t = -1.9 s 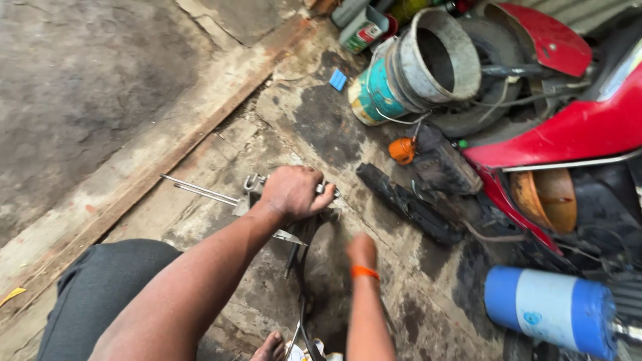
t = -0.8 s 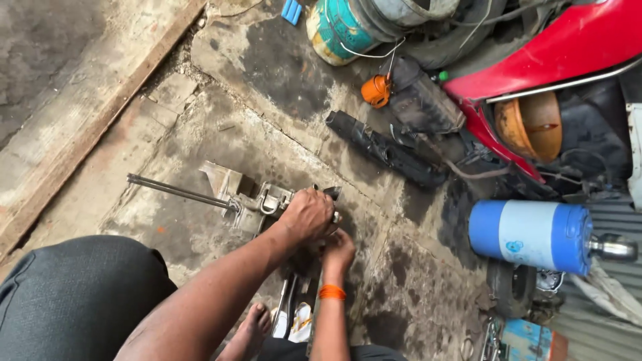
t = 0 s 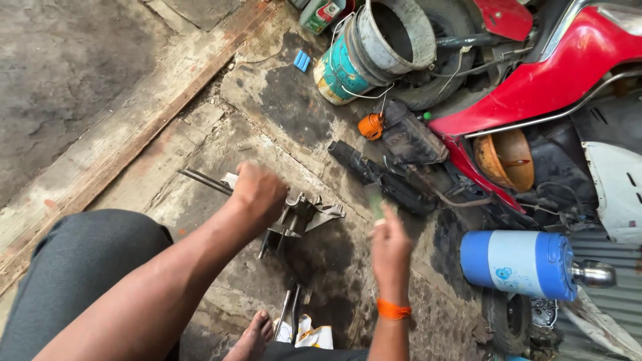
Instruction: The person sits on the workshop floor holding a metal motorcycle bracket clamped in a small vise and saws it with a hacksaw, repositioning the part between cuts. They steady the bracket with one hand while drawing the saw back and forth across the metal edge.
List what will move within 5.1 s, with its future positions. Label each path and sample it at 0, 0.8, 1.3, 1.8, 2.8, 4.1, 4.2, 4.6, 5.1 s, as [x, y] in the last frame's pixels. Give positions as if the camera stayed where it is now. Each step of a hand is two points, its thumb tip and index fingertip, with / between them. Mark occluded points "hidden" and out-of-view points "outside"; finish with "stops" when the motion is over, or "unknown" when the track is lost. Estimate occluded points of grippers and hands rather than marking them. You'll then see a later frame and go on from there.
metal bracket casting with long studs: [289, 214] [289, 196] stops
hacksaw blade with green end: [378, 211] [301, 266] [317, 262] [306, 257] [303, 256] [288, 261] [290, 257] [291, 260] [277, 263]
left hand: [272, 202]/[265, 198] [273, 193]/[268, 178] [289, 222]/[273, 178] [294, 221]/[277, 179] [284, 224]/[280, 178] [274, 226]/[279, 177] stops
right hand: [389, 223]/[393, 203] [310, 238]/[315, 215] [318, 232]/[324, 211] [311, 231]/[317, 210] [312, 237]/[322, 218] [297, 237]/[306, 218] [287, 237]/[296, 217] [297, 225]/[304, 211] [297, 220]/[286, 226]

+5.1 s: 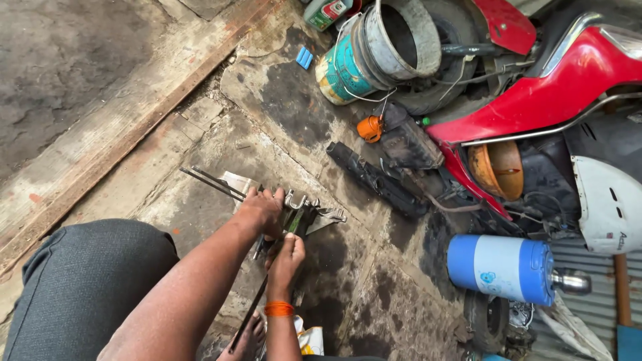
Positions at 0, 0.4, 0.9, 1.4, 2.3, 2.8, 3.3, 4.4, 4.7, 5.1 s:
hacksaw blade with green end: [268, 278] [268, 275] [269, 275] [272, 276] [265, 274] [268, 276] [276, 275] [303, 281] [329, 269] [329, 269]
left hand: [272, 237]/[276, 190] [278, 236]/[278, 191] [276, 229]/[276, 189] [271, 226]/[278, 187] [279, 234]/[275, 192] [278, 233]/[274, 192] [273, 228]/[275, 191] stops
right hand: [292, 234]/[280, 239] [292, 231]/[282, 234] [295, 234]/[285, 238] [299, 238]/[289, 242] [292, 232]/[281, 233] [295, 231]/[286, 233] [294, 232]/[286, 238] [311, 234]/[305, 235] [330, 239]/[328, 240] [319, 238]/[318, 242]

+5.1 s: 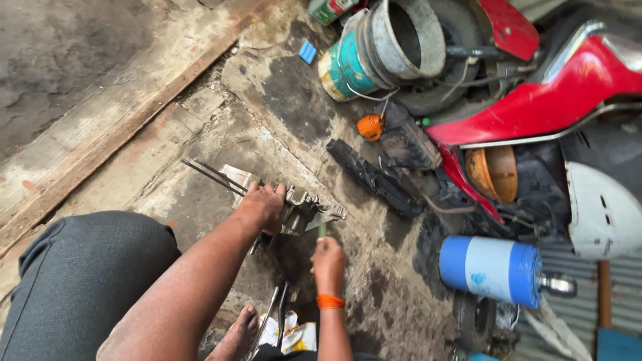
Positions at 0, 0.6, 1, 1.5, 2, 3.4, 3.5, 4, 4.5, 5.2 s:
hacksaw blade with green end: [326, 269] [332, 268] [327, 270] [325, 271] [333, 274] [347, 270] [340, 271] [331, 273] [329, 271] [339, 270]
right hand: [317, 237]/[316, 241] [331, 243]/[327, 245] [322, 243]/[322, 245] [322, 245]/[321, 247] [318, 248]/[324, 230] [328, 246]/[330, 245] [336, 244]/[339, 233] [329, 244]/[331, 233] [326, 243]/[327, 229] [329, 243]/[332, 232]

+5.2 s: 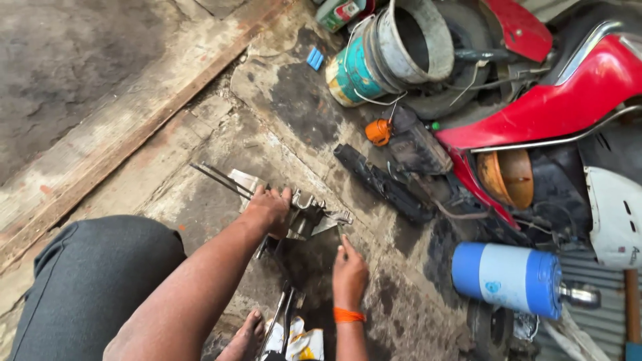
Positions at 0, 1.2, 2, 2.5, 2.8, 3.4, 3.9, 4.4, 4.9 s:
hacksaw blade with green end: [349, 275] [338, 276] [347, 272] [353, 278] [362, 289] [358, 285] [354, 282] [342, 270] [345, 271]
right hand: [339, 248]/[342, 236] [325, 251]/[326, 238] [335, 247]/[337, 233] [348, 241]/[351, 230] [348, 242]/[351, 232] [348, 245]/[350, 237] [346, 241]/[348, 231] [332, 241]/[331, 241] [333, 244]/[331, 244]

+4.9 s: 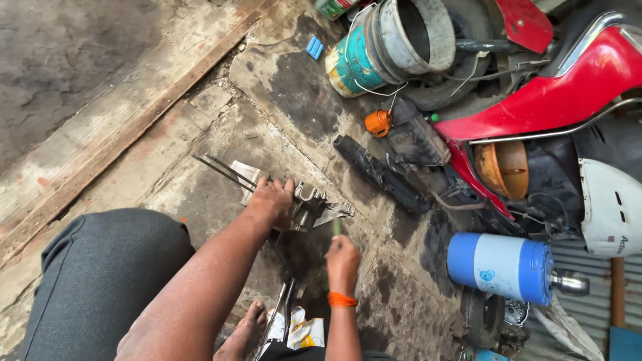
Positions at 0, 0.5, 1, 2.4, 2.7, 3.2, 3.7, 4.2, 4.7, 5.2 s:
hacksaw blade with green end: [342, 266] [338, 270] [327, 272] [369, 281] [356, 276] [350, 281] [354, 282] [359, 280] stops
right hand: [331, 239]/[329, 239] [327, 242]/[329, 245] [325, 242]/[323, 243] [343, 230]/[342, 222] [339, 233]/[340, 222] [334, 236]/[335, 240] [337, 236]/[334, 229] [338, 233]/[339, 223] [339, 234]/[339, 225] [331, 230]/[332, 236]

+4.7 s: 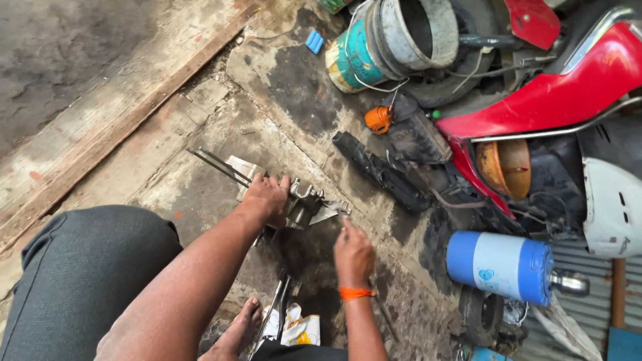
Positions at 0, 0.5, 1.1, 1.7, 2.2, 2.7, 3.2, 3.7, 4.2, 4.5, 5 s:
hacksaw blade with green end: [369, 280] [366, 277] [347, 265] [330, 268] [382, 236] [405, 193] [412, 185] [413, 181] [406, 181] [405, 181] [405, 196]
right hand: [342, 231]/[343, 222] [334, 226]/[335, 233] [337, 224]/[336, 218] [323, 236]/[325, 221] [370, 221]/[373, 202] [357, 199]/[346, 195] [366, 199]/[353, 196] [369, 198]/[356, 196] [356, 199]/[347, 200] [358, 200]/[347, 204] [353, 205]/[342, 207]

